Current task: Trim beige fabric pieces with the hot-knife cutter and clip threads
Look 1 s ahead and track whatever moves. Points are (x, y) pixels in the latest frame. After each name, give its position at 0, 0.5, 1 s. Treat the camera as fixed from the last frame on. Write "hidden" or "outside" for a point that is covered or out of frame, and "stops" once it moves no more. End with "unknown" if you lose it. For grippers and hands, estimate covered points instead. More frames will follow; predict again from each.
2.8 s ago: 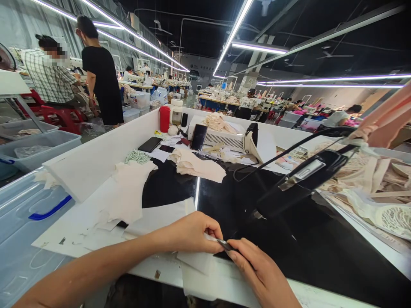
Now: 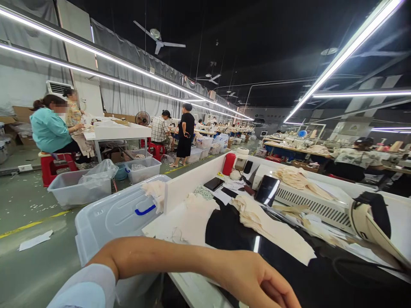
beige fabric piece: hidden (266, 263) (261, 217)

